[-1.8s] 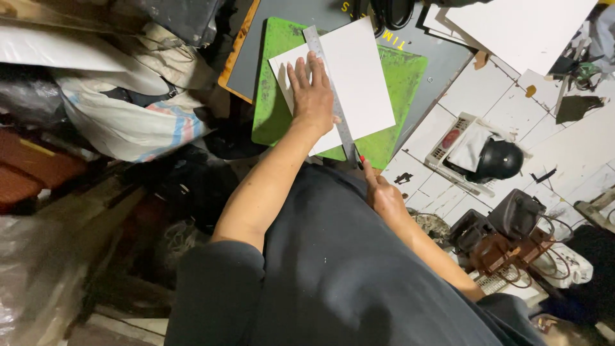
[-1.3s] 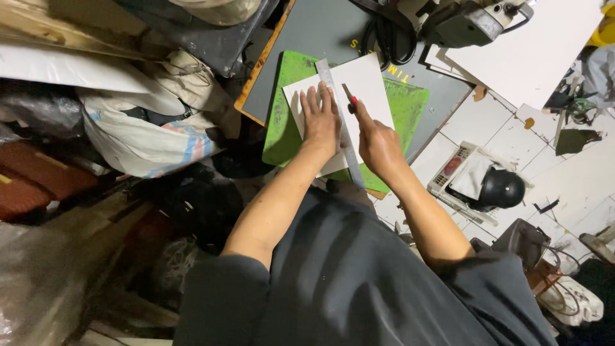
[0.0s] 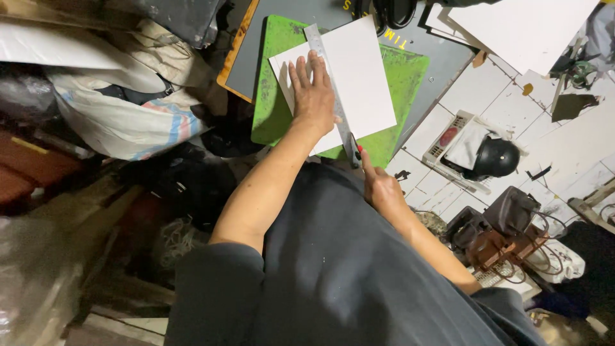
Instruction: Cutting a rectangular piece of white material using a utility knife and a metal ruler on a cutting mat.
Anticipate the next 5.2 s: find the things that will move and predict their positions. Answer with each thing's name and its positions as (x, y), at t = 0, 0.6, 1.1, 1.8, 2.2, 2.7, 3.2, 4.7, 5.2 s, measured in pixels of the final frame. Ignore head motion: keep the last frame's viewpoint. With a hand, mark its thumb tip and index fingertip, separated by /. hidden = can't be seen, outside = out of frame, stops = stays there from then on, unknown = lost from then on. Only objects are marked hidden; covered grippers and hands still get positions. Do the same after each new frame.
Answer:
red utility knife: (359, 151) (348, 75) (328, 53) (361, 161) (359, 96) (328, 53) (354, 134) (356, 141) (390, 93)
right hand: (371, 180)/(365, 151) (358, 103)/(352, 76) (342, 78)/(331, 51) (373, 195)/(366, 162) (371, 126)/(365, 97) (340, 77)/(331, 51) (357, 162)/(357, 131) (371, 170)/(360, 139) (386, 108)/(394, 107)

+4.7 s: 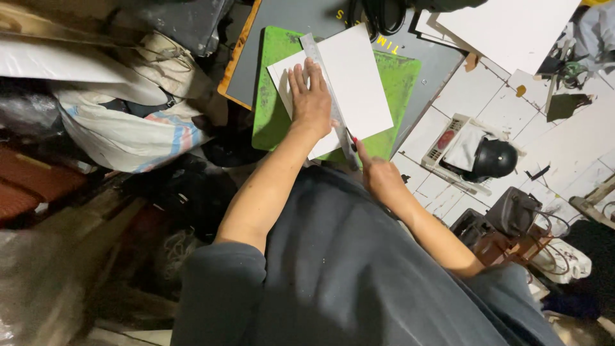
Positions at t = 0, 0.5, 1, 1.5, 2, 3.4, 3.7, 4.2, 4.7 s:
red utility knife: (355, 142) (391, 100) (426, 90) (614, 92) outside (432, 144) (364, 143) (374, 117) (420, 221)
metal ruler: (332, 102) (338, 113) (342, 113) (387, 119) (382, 97) (407, 99) (351, 99) (349, 95) (395, 200)
white rectangular board with a thin line: (303, 106) (304, 108) (305, 107) (321, 112) (317, 105) (305, 101) (300, 101) (293, 107) (329, 161)
plain white rectangular board: (356, 83) (357, 85) (383, 88) (553, 72) outside hidden hidden hidden hidden
left hand: (336, 124)/(318, 66) (336, 127)/(317, 70) (336, 124)/(317, 69) (348, 132)/(330, 73) (341, 121)/(322, 63) (304, 97)/(267, 87) (294, 84)/(274, 87) (268, 109)/(259, 107) (293, 173)/(266, 165)
right hand: (370, 170)/(358, 140) (382, 109)/(389, 107) (400, 101)/(411, 97) (541, 88)/(552, 88) outside (369, 155)/(383, 140) (339, 150)/(350, 134) (362, 112)/(376, 102) (363, 154)/(364, 148)

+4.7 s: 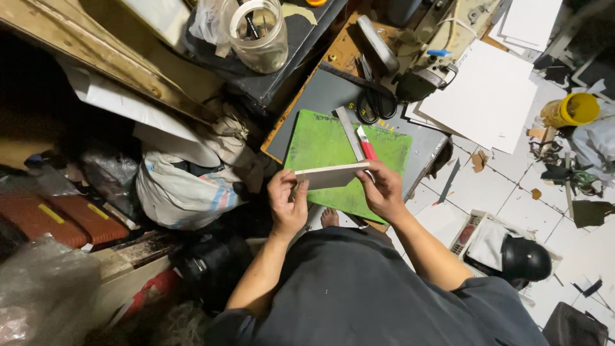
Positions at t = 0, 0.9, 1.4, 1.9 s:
white rectangular board with a thin line: (332, 175) (348, 182) (324, 156) (320, 144)
left hand: (305, 183)/(286, 171) (322, 186)/(306, 169) (300, 146)/(276, 125) (291, 132)/(267, 114)
right hand: (358, 174)/(358, 167) (381, 175)/(392, 160) (362, 189)/(366, 174) (370, 208)/(373, 191)

